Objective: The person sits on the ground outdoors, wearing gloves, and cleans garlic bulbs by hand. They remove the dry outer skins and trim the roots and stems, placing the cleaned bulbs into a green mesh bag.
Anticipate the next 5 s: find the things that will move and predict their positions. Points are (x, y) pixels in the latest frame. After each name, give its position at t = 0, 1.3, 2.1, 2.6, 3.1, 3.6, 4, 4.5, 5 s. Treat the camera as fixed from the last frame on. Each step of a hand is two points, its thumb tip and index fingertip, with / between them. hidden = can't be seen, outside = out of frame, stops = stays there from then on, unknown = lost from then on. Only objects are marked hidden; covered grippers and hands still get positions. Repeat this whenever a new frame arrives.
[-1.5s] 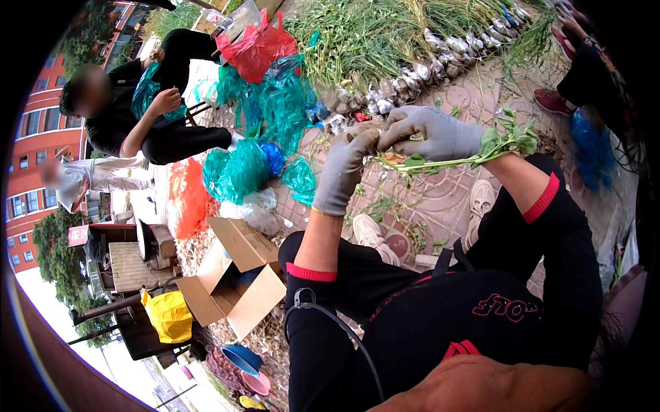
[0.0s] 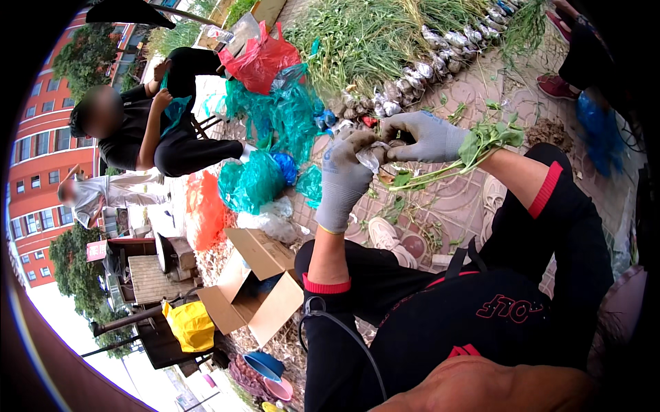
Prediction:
leafy plant with plastic-wrapped root: (428, 175) (435, 154) (418, 136) (413, 115) (379, 113) (364, 128) (374, 155) (343, 136) (356, 146)
left hand: (378, 149)/(372, 136) (383, 143)/(379, 124) (346, 136)/(355, 132) (354, 128)/(366, 124) (350, 121)/(373, 126) (382, 128)/(393, 117) (348, 123)/(356, 111) (319, 118)/(331, 104) (311, 107)/(331, 94)
right hand: (392, 157)/(390, 143) (393, 127)/(391, 124) (404, 123)/(407, 123) (401, 113)/(391, 114) (399, 120)/(387, 114) (393, 149)/(386, 147) (389, 167)/(388, 169) (388, 180)/(394, 190) (392, 195)/(388, 195)

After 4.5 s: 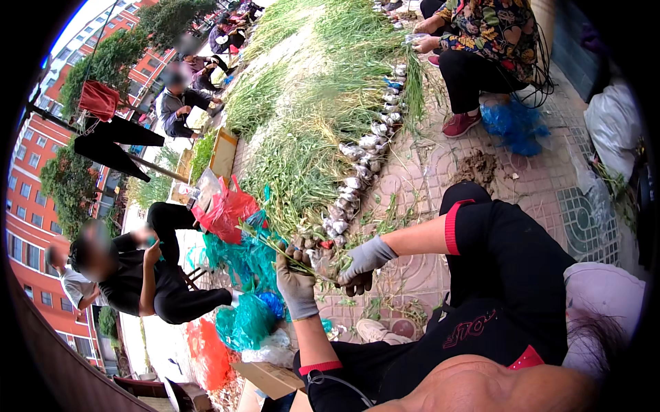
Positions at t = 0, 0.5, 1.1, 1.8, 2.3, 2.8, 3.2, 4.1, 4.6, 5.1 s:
leafy plant with plastic-wrapped root: (297, 264) (308, 268) (291, 267) (291, 270) (294, 276) (307, 267) (343, 195) (333, 226) (329, 220) (325, 231)
left hand: (277, 255)/(283, 243) (268, 249)/(280, 236) (259, 250)/(265, 238) (252, 255)/(254, 245) (251, 256)/(256, 249) (267, 239)/(280, 242) (278, 252)/(282, 247) (316, 261)/(316, 252) (321, 251)/(308, 239) (336, 248)/(336, 254)
right hand: (340, 283)/(349, 290) (347, 294)/(346, 295) (335, 291)/(344, 299) (344, 302)/(354, 306) (344, 303)/(343, 306) (342, 286)/(341, 299) (334, 193)/(323, 204) (323, 219)/(319, 234) (316, 210)/(316, 219) (314, 227)/(307, 235)

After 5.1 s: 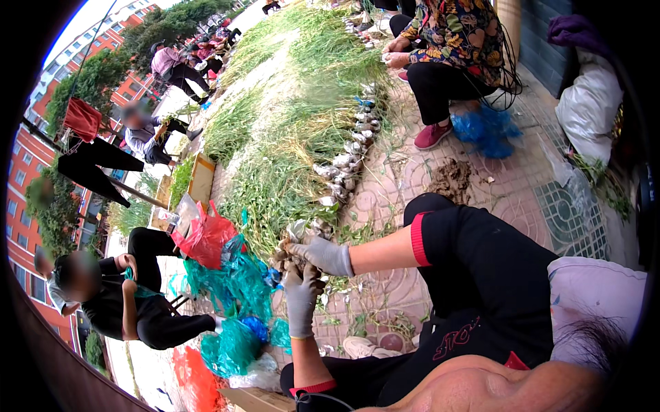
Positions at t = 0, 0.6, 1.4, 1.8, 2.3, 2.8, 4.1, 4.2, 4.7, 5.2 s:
leafy plant with plastic-wrapped root: (297, 247) (308, 262) (251, 255) (256, 251) (270, 254) hidden hidden hidden hidden hidden
left hand: (309, 263)/(310, 270) (311, 266)/(317, 267) (261, 263)/(262, 262) (261, 257)/(259, 258) (276, 261)/(275, 264) (337, 306)/(333, 308) (276, 285)/(256, 273) (275, 285)/(256, 274) (279, 291)/(263, 280) (283, 283)/(267, 271)
right hand: (286, 244)/(280, 253) (284, 228)/(278, 227) (232, 195)/(235, 204) (327, 194)/(328, 197) (387, 233)/(386, 241) (395, 229)/(392, 236) (366, 132)/(357, 134) (351, 135)/(342, 139) (284, 256)/(283, 260) (292, 234)/(294, 240)

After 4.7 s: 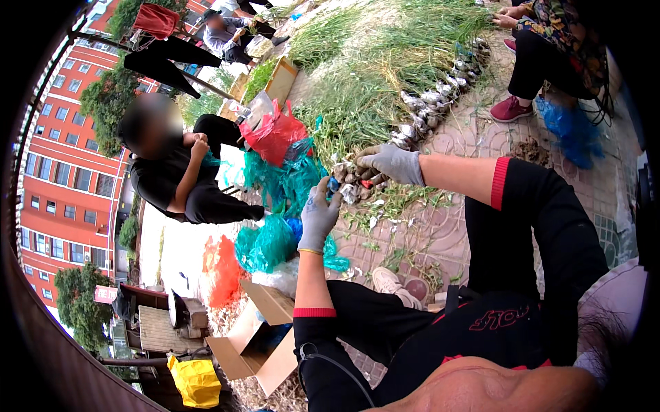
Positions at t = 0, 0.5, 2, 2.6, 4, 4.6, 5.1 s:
left hand: (339, 194)/(327, 179) (345, 187)/(333, 172) (363, 204)/(357, 191) (352, 209)/(344, 196) (346, 227)/(344, 213) (349, 218)/(348, 203) (347, 230)/(344, 217)
right hand: (357, 160)/(354, 164) (370, 142)/(370, 149) (386, 127)/(390, 135) (408, 108)/(411, 119) (477, 153)/(472, 148) (472, 161)/(467, 159) (449, 153)/(446, 151)

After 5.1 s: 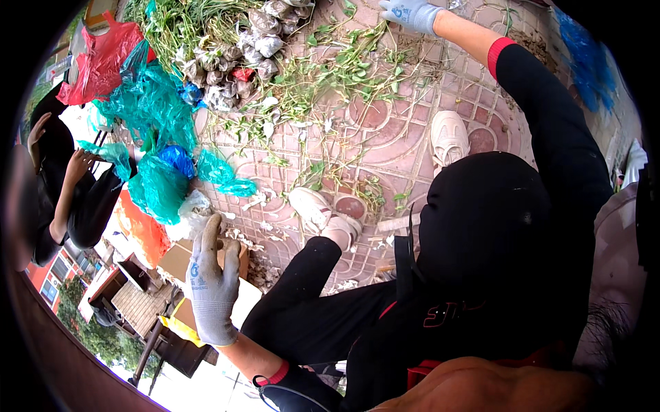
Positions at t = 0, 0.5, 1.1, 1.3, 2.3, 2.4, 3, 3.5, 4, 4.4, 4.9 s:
long thin green stem: hidden hidden hidden hidden hidden hidden hidden (273, 148) (227, 171) (161, 216) (235, 84)
left hand: (231, 245)/(216, 218) (230, 246)/(213, 218) (232, 237)/(216, 208) (233, 240)/(216, 212) (237, 266)/(217, 246) (238, 267)/(218, 247) (240, 252)/(226, 235) (282, 144)/(277, 146) (231, 187)/(230, 186) (157, 231)/(158, 220) (189, 128)/(196, 115)
right hand: (394, 11)/(388, 6) (409, 7)/(404, 2) (402, 8)/(399, 3) (406, 9)/(403, 3) (393, 19)/outside (368, 24)/outside (331, 317)/(294, 292) (457, 219)/(434, 186) (435, 231)/(401, 198) (416, 234)/(381, 203) (445, 213)/(418, 178)

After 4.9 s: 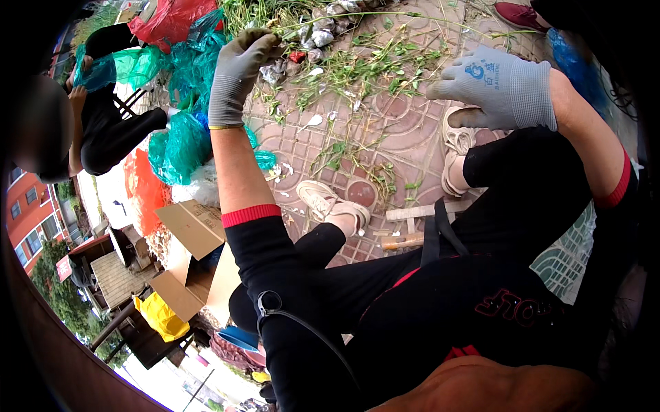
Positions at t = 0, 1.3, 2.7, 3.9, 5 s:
small green sprig: hidden (269, 168) (235, 103) hidden hidden
left hand: (270, 37)/(276, 36) (273, 146)/(267, 152) (229, 111)/(232, 108) (228, 119)/(216, 122) (219, 111)/(217, 117)
right hand: (459, 115)/(437, 89) (445, 103)/(414, 75) (392, 39)/(358, 6) outside outside

